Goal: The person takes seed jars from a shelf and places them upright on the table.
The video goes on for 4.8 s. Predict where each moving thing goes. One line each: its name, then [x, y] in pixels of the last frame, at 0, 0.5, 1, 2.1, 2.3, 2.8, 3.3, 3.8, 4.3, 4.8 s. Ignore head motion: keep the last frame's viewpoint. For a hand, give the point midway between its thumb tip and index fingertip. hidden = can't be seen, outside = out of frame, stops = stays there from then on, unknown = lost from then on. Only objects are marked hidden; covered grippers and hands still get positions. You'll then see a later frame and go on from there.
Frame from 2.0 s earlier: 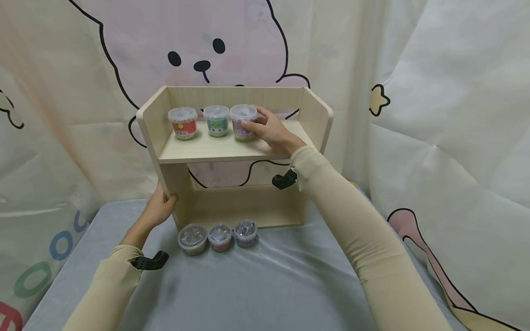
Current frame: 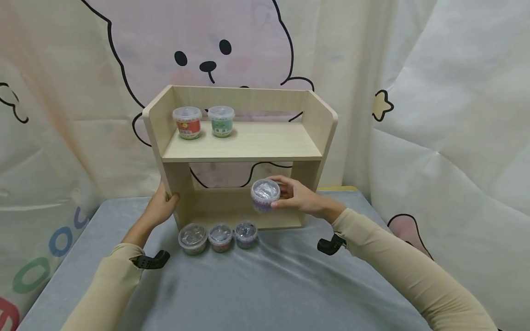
seed jar with purple label: [265, 195] [271, 216] [270, 228] [271, 232] stops
right hand: [270, 194] [277, 216] [275, 227] [278, 220] [275, 213] [255, 183] [246, 139] [242, 122] [234, 114] [228, 112]

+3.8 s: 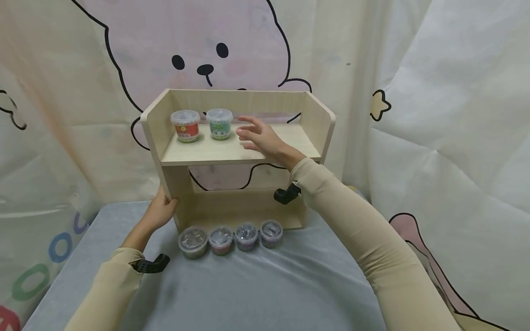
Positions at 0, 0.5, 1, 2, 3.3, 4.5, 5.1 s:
seed jar with green label: [219, 124] [219, 124] [219, 125] [223, 125] [227, 128] [254, 139] [263, 153]
right hand: [241, 124] [232, 116] [226, 114] [226, 115] [231, 118] [258, 130] [268, 146]

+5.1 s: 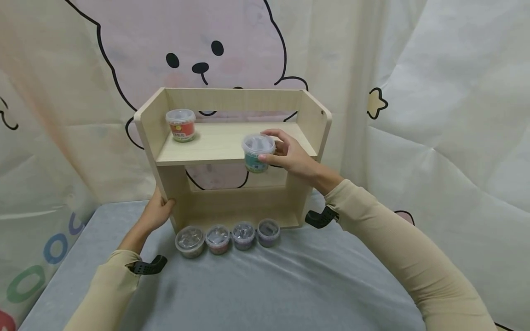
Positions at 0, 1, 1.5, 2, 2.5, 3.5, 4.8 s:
seed jar with green label: [258, 153] [284, 190] [295, 202] [293, 215] [293, 227] [289, 236] [289, 236]
right hand: [264, 145] [289, 186] [299, 197] [298, 213] [299, 225] [305, 218] [249, 176]

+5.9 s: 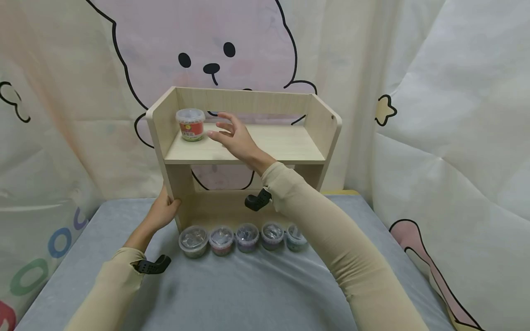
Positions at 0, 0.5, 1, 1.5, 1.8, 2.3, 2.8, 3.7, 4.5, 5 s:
seed jar with red label: [191, 124] [191, 124] [186, 125] [182, 133] [181, 135] [186, 136] [212, 141] [254, 160] [286, 181] [306, 201]
right hand: [215, 122] [201, 116] [193, 119] [193, 122] [186, 127] [194, 126] [219, 133] [262, 153] [294, 177] [315, 197]

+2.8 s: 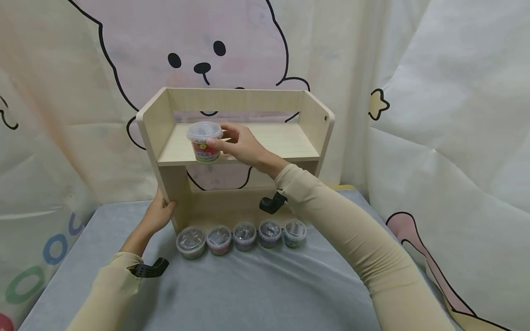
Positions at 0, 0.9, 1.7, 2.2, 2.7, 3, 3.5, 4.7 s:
seed jar with red label: [205, 142] [249, 160] [282, 179] [303, 199] [316, 206] [319, 209] [322, 218] [317, 229]
right hand: [211, 134] [255, 152] [289, 175] [310, 194] [324, 202] [328, 205] [330, 216] [326, 224]

